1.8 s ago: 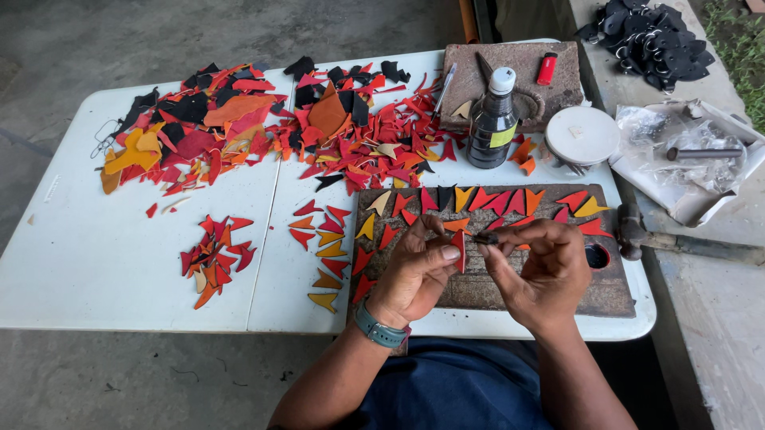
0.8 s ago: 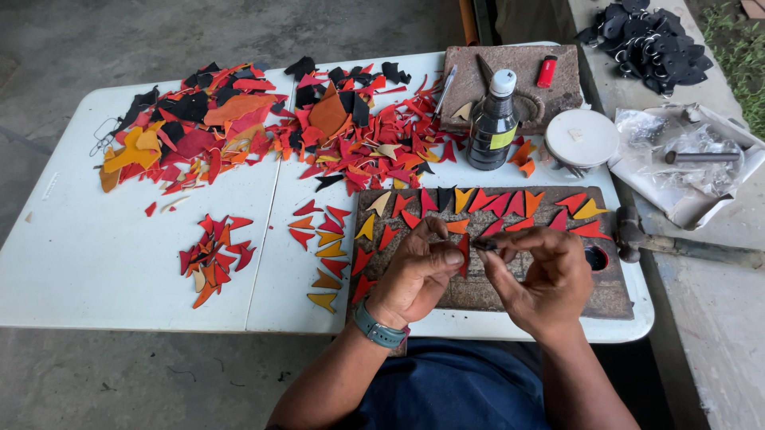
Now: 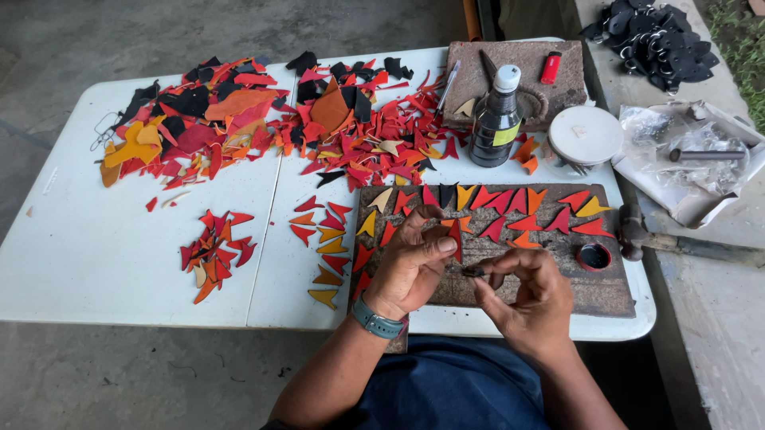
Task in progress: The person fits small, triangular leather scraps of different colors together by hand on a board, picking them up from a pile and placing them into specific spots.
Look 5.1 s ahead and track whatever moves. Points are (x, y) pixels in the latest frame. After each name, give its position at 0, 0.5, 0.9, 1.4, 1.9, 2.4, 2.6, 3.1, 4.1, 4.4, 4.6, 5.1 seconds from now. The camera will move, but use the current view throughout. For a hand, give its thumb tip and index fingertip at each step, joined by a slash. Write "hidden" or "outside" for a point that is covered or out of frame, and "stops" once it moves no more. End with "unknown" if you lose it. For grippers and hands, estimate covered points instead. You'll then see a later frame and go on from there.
small black dye applicator: (473, 271) (482, 266) (505, 249) (494, 246) (487, 241) (479, 244) (476, 244) (480, 247) (472, 261) (469, 261) (476, 261) (482, 253)
left hand: (446, 244)/(440, 214) (452, 248)/(444, 218) (456, 244)/(433, 219) (448, 241)/(440, 230) (450, 241)/(444, 232) (450, 242)/(443, 231) (449, 240)/(441, 227) (449, 243)/(443, 221) stops
right hand: (476, 283)/(504, 262) (485, 275)/(514, 251) (511, 256)/(537, 236) (498, 257)/(536, 239) (487, 249)/(530, 237) (476, 256)/(516, 242) (474, 257)/(513, 244) (478, 258)/(519, 235) (475, 273)/(507, 248) (470, 275)/(512, 260) (477, 274)/(519, 260) (482, 264)/(528, 238)

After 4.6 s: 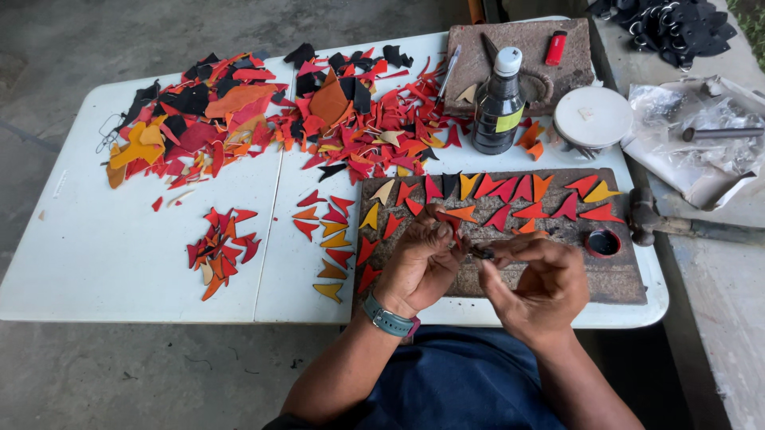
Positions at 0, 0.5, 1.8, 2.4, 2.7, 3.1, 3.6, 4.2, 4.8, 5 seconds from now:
small black dye applicator: (480, 252) (486, 244) (475, 238) (476, 238) (475, 238) (470, 246) (467, 228) (477, 224) (476, 234) (467, 246)
left hand: (443, 232)/(441, 209) (454, 241)/(443, 212) (448, 234)/(445, 219) (447, 232)/(440, 218) (449, 232)/(440, 219) (442, 228)/(435, 216) (443, 229)/(434, 225) (446, 231)/(437, 226) (448, 231)/(437, 217) (438, 224)/(426, 214)
right hand: (482, 265)/(525, 250) (487, 255)/(533, 227) (475, 249)/(517, 218) (476, 246)/(515, 222) (475, 247)/(513, 221) (472, 256)/(509, 230) (470, 237)/(504, 227) (478, 233)/(522, 223) (477, 245)/(516, 221) (471, 256)/(507, 232)

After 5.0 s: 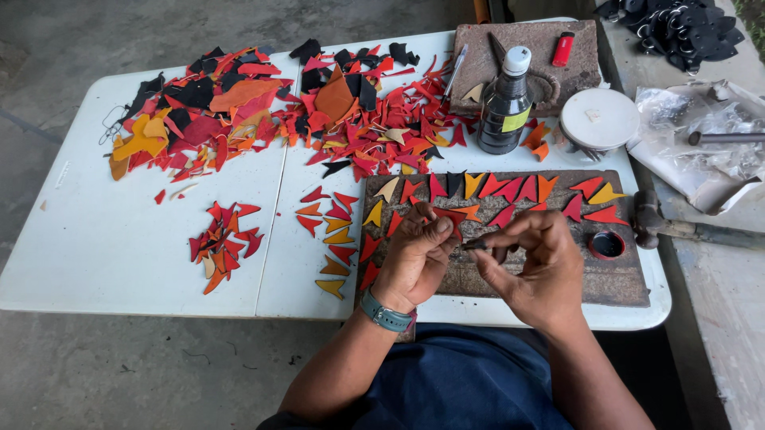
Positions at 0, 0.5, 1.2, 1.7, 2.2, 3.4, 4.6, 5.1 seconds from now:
red arrow-shaped leather piece: (452, 221) (391, 232) (310, 236) (312, 243) stops
small black dye applicator: (473, 245) (490, 235) (477, 233) (479, 233) (490, 232) (510, 231) stops
left hand: (444, 223)/(432, 212) (387, 236)/(368, 219) (312, 240)/(287, 232) (301, 237)/(275, 223) (375, 243)/(363, 239) (380, 219)/(375, 214) (358, 163)/(367, 156) (472, 249)/(471, 242)
right hand: (477, 255)/(515, 231) (491, 243)/(521, 222) (479, 239)/(507, 224) (480, 240)/(506, 227) (490, 239)/(514, 225) (509, 236)/(525, 224) (503, 237)/(513, 225) (507, 232)/(514, 223)

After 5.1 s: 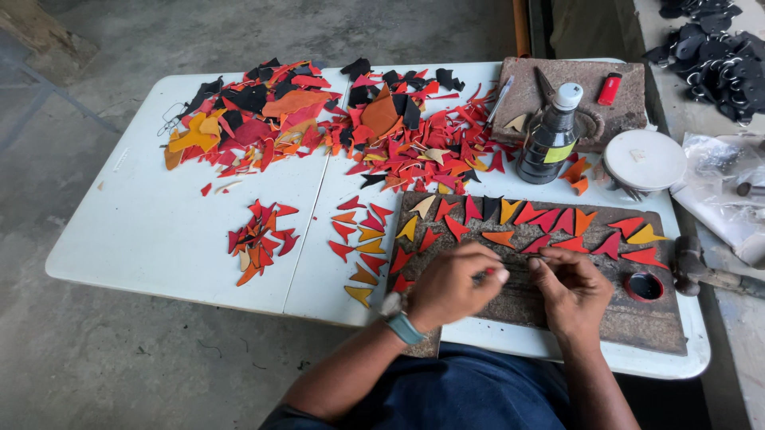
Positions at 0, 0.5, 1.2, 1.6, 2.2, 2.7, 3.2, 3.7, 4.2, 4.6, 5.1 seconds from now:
crimson arrow-shaped leather piece: (489, 272) (545, 293) (525, 291) (523, 289) (526, 286) (543, 272) (546, 281) (543, 279) (535, 271) (526, 258) (523, 266)
small black dye applicator: (535, 256) (620, 250) (649, 278) (644, 279) (677, 263) (589, 263) (574, 261) (566, 259) (553, 263) (549, 269) (563, 264)
left hand: (501, 275)/(499, 269) (541, 295)/(543, 289) (522, 290)/(525, 276) (521, 293)/(528, 276) (520, 289)/(521, 282) (526, 269)/(527, 254) (534, 274)/(522, 246) (529, 273)/(516, 249) (523, 265)/(511, 244) (512, 251)/(498, 234) (510, 259)/(496, 238)
right hand: (535, 262)/(544, 254) (624, 258)/(633, 255) (664, 283)/(662, 268) (660, 284)/(655, 271) (681, 273)/(693, 259) (599, 275)/(605, 268) (576, 273)/(625, 253) (570, 271)/(620, 253) (557, 277)/(599, 261) (550, 280)/(588, 267) (565, 277)/(614, 259)

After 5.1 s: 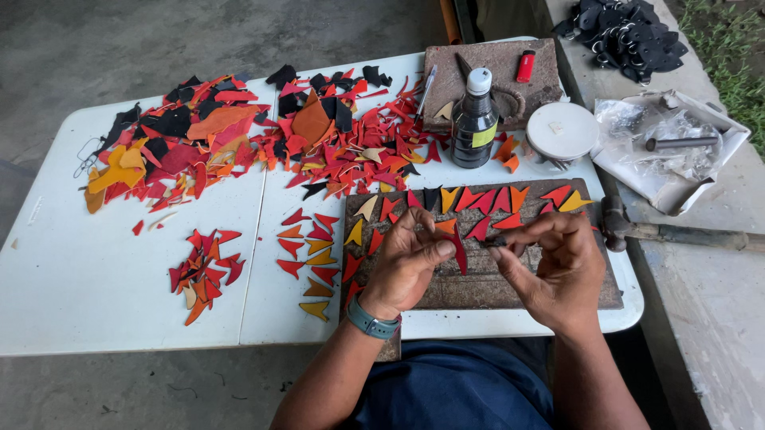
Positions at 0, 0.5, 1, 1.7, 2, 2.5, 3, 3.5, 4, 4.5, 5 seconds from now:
crimson arrow-shaped leather piece: (459, 251) (462, 255) (443, 223) (455, 233) (458, 258) (464, 266) (457, 254) (461, 256) (450, 246) (455, 262) (448, 251)
small black dye applicator: (493, 242) (477, 239) (476, 270) (473, 294) (489, 289) (486, 256) (505, 238) (476, 238) (467, 256) (473, 245) (466, 263)
left hand: (447, 246)/(431, 228) (450, 252)/(436, 233) (432, 224)/(416, 206) (443, 237)/(425, 210) (453, 261)/(433, 224) (461, 273)/(437, 236) (448, 259)/(434, 229) (450, 262)/(438, 231) (441, 251)/(428, 225) (444, 267)/(432, 242) (439, 257)/(427, 228)
right hand: (496, 255)/(535, 230) (482, 249)/(515, 227) (475, 280)/(490, 251) (475, 303)/(471, 246) (492, 296)/(489, 243) (494, 268)/(516, 241) (510, 248)/(546, 215) (482, 249)/(518, 224) (473, 268)/(499, 241) (481, 256)/(513, 241) (470, 273)/(497, 255)

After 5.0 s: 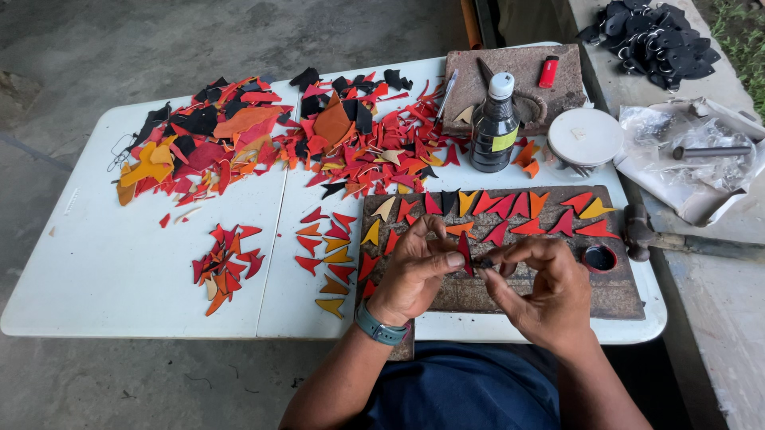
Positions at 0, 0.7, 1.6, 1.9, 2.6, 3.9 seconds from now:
crimson arrow-shaped leather piece: (465, 252) (455, 239) (465, 254) (467, 255) (464, 254) (461, 259)
small black dye applicator: (483, 264) (482, 311) (498, 252) (495, 249) (489, 256) (484, 265)
left hand: (455, 258)/(444, 229) (449, 246)/(432, 214) (454, 256)/(450, 233) stops
right hand: (486, 274)/(515, 256) (489, 314)/(475, 260) (503, 264)/(547, 240) (497, 259)/(543, 240) (491, 266)/(534, 250) (489, 275)/(527, 244)

